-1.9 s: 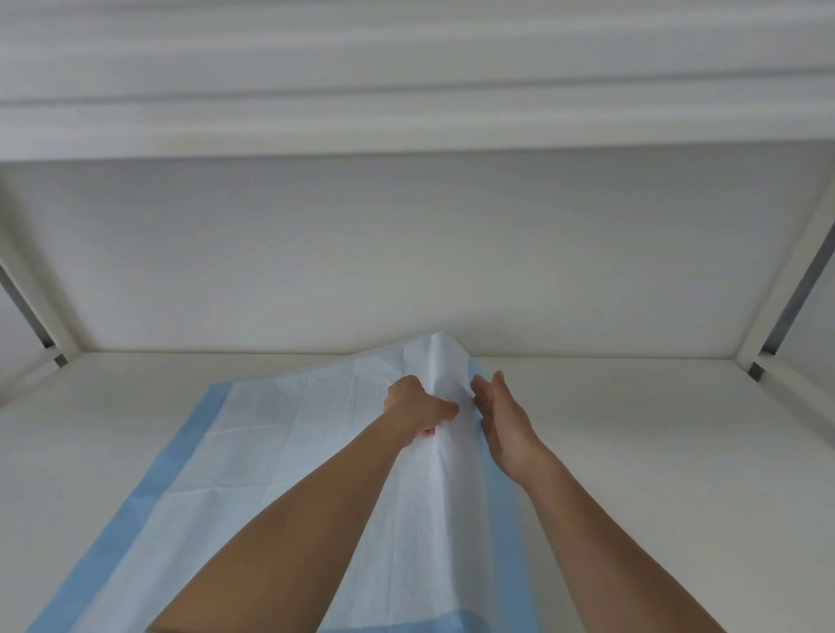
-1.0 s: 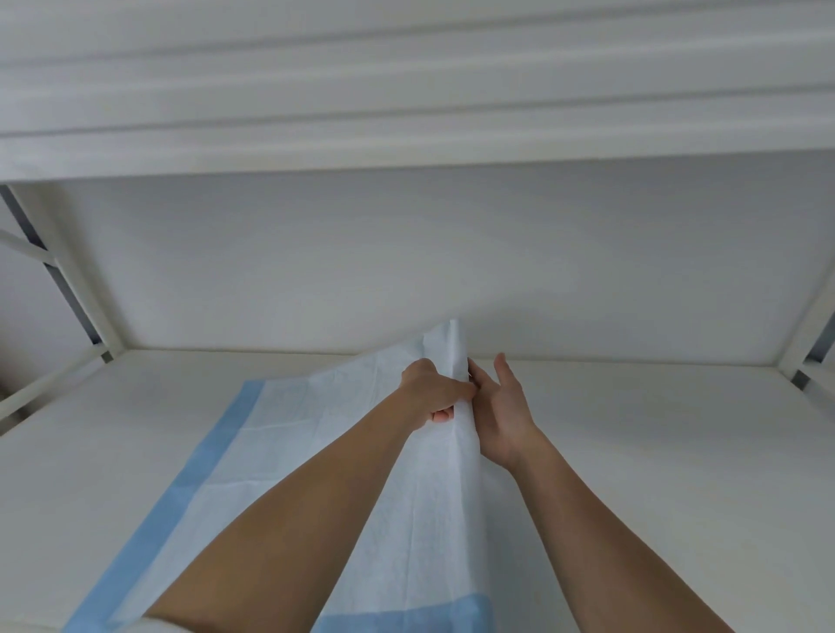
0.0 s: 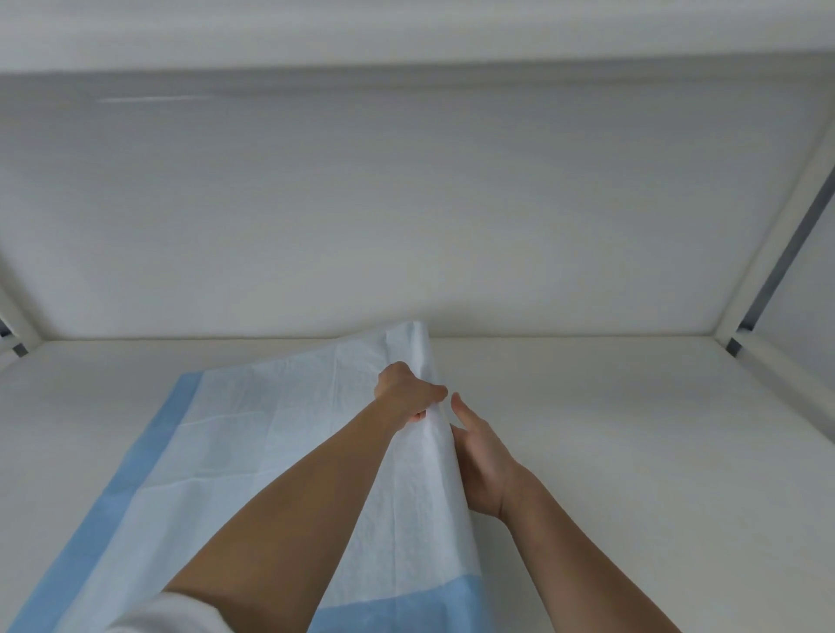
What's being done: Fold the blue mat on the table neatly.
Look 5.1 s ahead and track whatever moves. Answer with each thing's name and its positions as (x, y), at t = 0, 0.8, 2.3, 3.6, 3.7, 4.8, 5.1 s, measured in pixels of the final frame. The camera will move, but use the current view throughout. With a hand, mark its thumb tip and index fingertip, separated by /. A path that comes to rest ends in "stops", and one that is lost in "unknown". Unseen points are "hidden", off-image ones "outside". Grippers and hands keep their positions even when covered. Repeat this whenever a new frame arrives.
blue-edged white mat: (320, 467) (311, 474) (305, 492) (284, 490) (282, 490) (315, 471) (314, 465)
left hand: (440, 393)/(420, 392) (353, 427)/(344, 421) (274, 502)/(257, 483) (130, 498)/(106, 501) (141, 504)/(121, 503) (211, 471)/(188, 457) (206, 468)/(184, 453)
right hand: (450, 391)/(401, 420) (418, 465)/(424, 457) (432, 479)/(438, 439) (245, 492)/(268, 451) (238, 493)/(268, 449) (447, 463)/(460, 440) (447, 457)/(460, 435)

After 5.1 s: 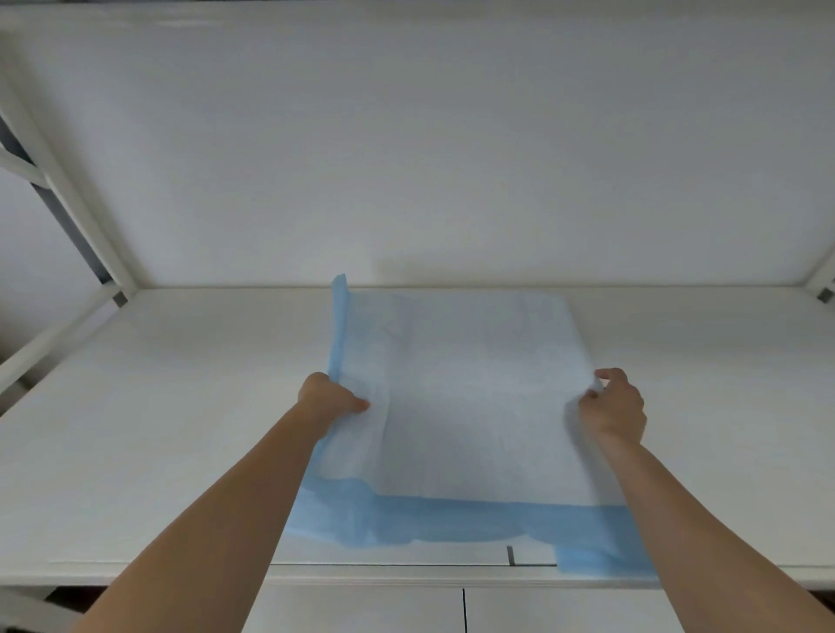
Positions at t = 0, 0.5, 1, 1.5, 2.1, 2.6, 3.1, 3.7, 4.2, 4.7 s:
blue-edged white mat: (470, 402) (455, 407) (448, 406) (466, 411) (452, 406) (452, 407) (456, 408) (458, 408) (451, 407) (447, 406)
left hand: (369, 405)/(343, 391) (344, 419)/(317, 408) (333, 407)/(316, 408) (369, 414)/(348, 404) (340, 386)/(329, 398) (360, 374)/(347, 369) (362, 396)/(357, 395) (369, 393)/(361, 399) (352, 381)/(360, 371) (334, 390)/(341, 374)
right hand: (597, 394)/(603, 375) (587, 397)/(601, 380) (586, 406)/(598, 404) (600, 384)/(601, 400) (542, 383)/(548, 360) (579, 375)/(594, 377) (594, 373)/(585, 383) (582, 354)/(587, 359) (512, 373)/(524, 351) (407, 391)/(409, 364)

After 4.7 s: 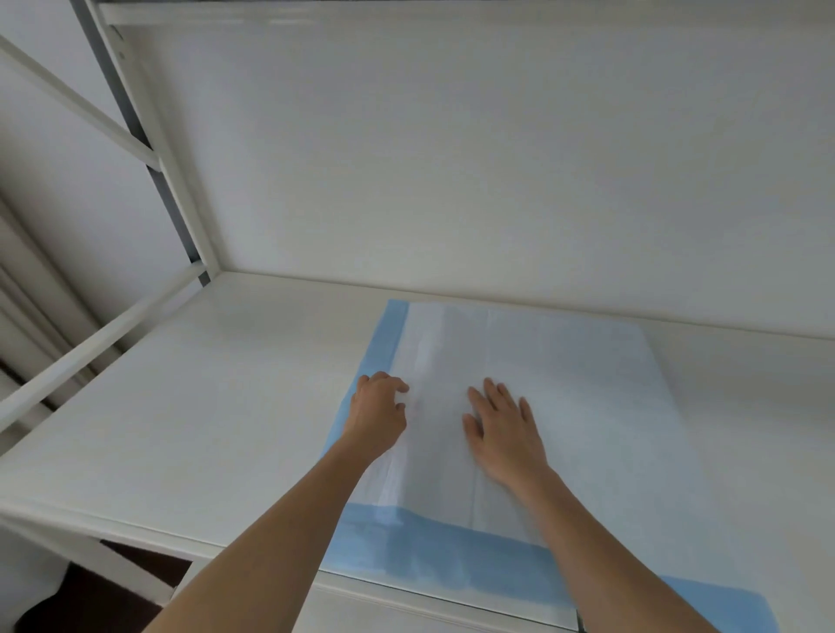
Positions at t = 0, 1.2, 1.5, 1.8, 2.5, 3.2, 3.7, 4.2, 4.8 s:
blue-edged white mat: (511, 433) (517, 430) (516, 431) (526, 431) (539, 420) (555, 422) (560, 423) (552, 430) (539, 434)
left hand: (395, 398)/(403, 381) (436, 395)/(419, 390) (420, 393)/(419, 386) (425, 388)/(424, 380) (448, 357)/(430, 355) (462, 338)/(459, 340) (483, 376)/(469, 337) (447, 423)/(467, 403) (427, 428)/(421, 418)
right hand: (470, 410)/(474, 381) (457, 414)/(456, 385) (472, 414)/(470, 390) (476, 411)/(476, 386) (483, 393)/(481, 368) (494, 378)/(493, 351) (492, 375)/(493, 351) (477, 399)/(479, 374) (467, 417)/(468, 393)

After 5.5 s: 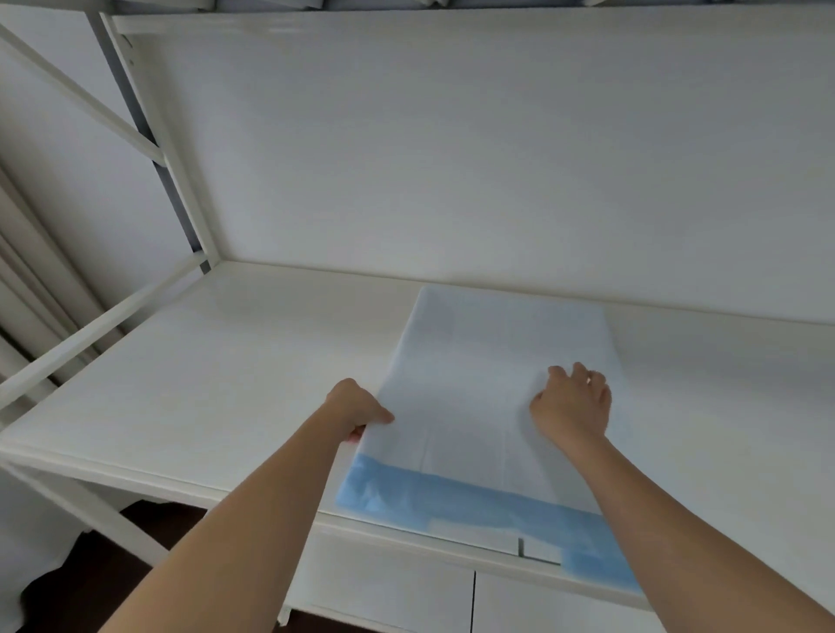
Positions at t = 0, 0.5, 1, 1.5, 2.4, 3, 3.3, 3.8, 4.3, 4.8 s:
blue-edged white mat: (498, 402) (513, 417) (489, 415) (486, 416) (485, 409) stops
left hand: (395, 423)/(373, 417) (395, 430)/(360, 435) (365, 450)/(351, 440) (371, 420)/(363, 429) (374, 384)/(367, 392) (380, 381)/(372, 384) (379, 375)/(372, 381) (456, 362)/(449, 335) (455, 371)/(441, 345) (451, 370)/(424, 344)
right hand: (548, 393)/(553, 378) (634, 451)/(649, 454) (605, 450)/(609, 440) (600, 418)/(603, 425) (602, 397)/(602, 419) (598, 401)/(601, 405) (596, 395)/(612, 406) (512, 382)/(513, 356) (489, 388)/(493, 360) (520, 382)/(531, 358)

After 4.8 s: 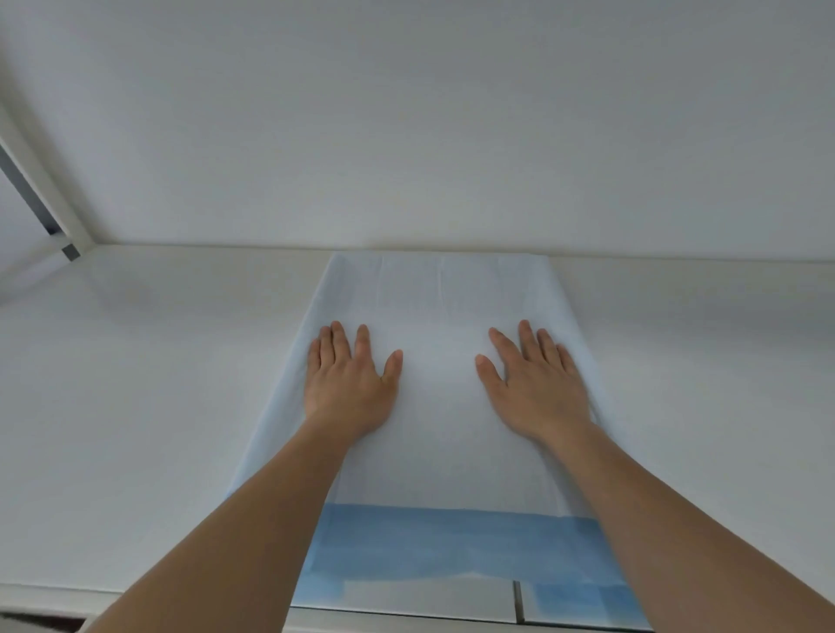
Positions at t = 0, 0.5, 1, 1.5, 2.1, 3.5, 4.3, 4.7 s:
left hand: (394, 350)/(358, 321) (378, 330)/(369, 323) (391, 337)/(417, 302) (386, 322)/(390, 294) (399, 277)/(404, 249) (407, 291)/(385, 265) (378, 342)/(379, 333) (382, 398)/(351, 379)
right hand: (484, 356)/(495, 325) (472, 341)/(479, 311) (438, 331)/(444, 302) (484, 317)/(514, 295) (422, 284)/(422, 259) (479, 286)/(511, 266) (500, 329)/(516, 299) (449, 388)/(478, 365)

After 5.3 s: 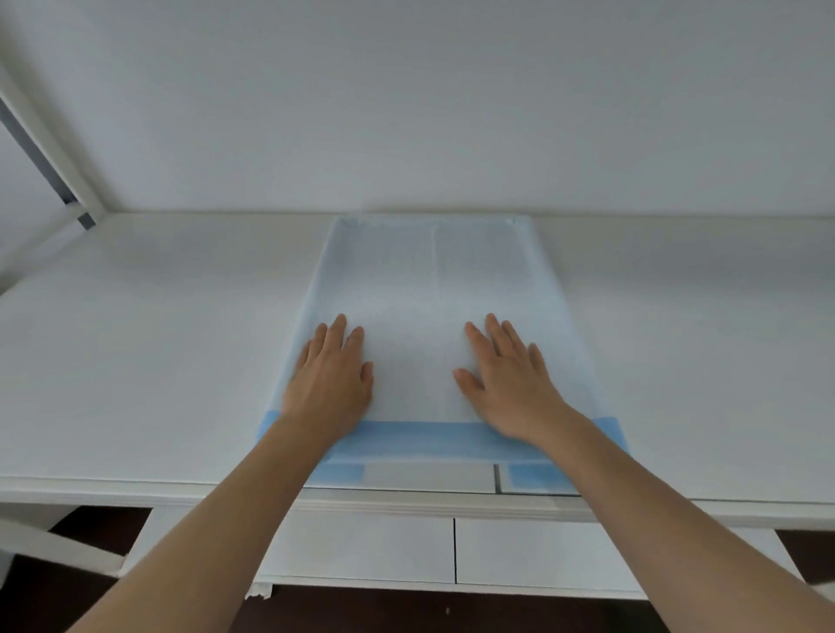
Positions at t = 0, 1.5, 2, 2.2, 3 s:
blue-edged white mat: (437, 329) (447, 328) (443, 330) (446, 329) (455, 322)
left hand: (367, 357)/(359, 326) (354, 390)/(333, 353) (291, 420)/(294, 411) (299, 415)/(303, 409) (291, 425)/(264, 412)
right hand: (460, 365)/(467, 322) (556, 448)/(545, 387) (602, 445)/(604, 411) (615, 440)/(604, 410) (632, 426)/(628, 397)

